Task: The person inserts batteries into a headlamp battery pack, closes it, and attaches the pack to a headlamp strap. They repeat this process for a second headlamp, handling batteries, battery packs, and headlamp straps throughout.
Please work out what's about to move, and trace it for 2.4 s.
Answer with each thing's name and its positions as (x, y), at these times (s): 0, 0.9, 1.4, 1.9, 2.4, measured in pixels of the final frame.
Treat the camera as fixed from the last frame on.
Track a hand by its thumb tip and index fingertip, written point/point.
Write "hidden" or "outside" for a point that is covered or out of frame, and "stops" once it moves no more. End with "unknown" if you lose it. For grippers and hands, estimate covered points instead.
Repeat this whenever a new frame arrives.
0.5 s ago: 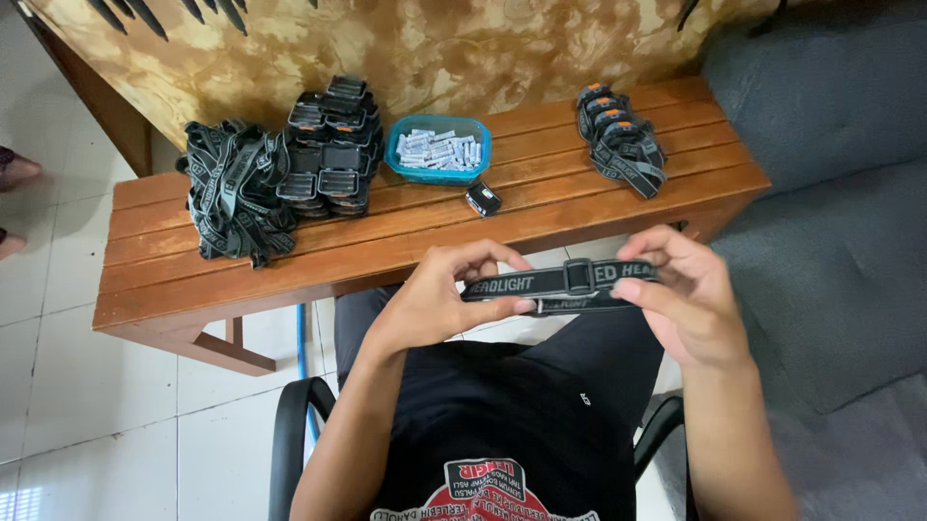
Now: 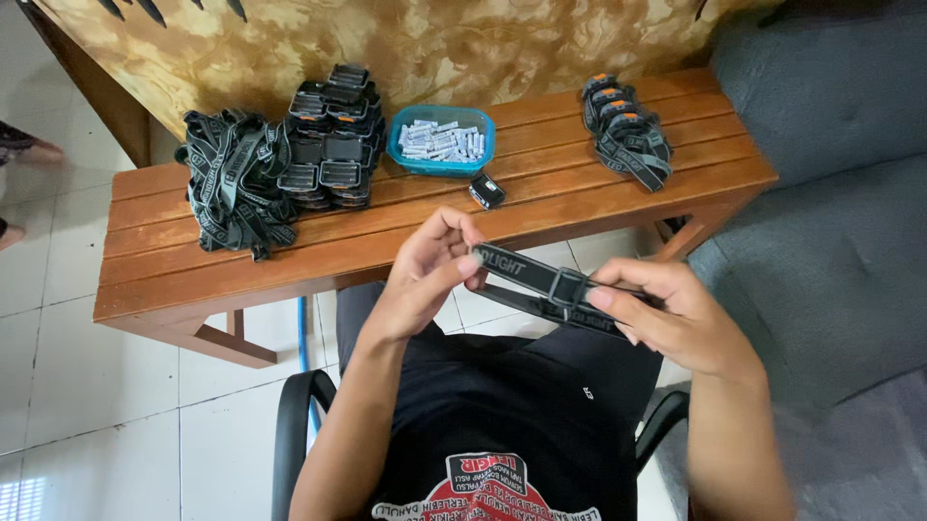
black and gray headlamp strap: (553, 289) (568, 280) (688, 283) (702, 248) (720, 258)
small black headlamp battery pack: (487, 191) (487, 191) (487, 191) (494, 198) (597, 218)
left hand: (475, 262)/(475, 241) (519, 252)/(519, 234) (483, 202)/(461, 192) (514, 207)/(478, 191) (589, 266)/(590, 191)
right hand: (598, 295)/(582, 304) (618, 300)/(620, 321) (697, 252)/(688, 248) (746, 246)/(751, 241) (762, 263)/(736, 235)

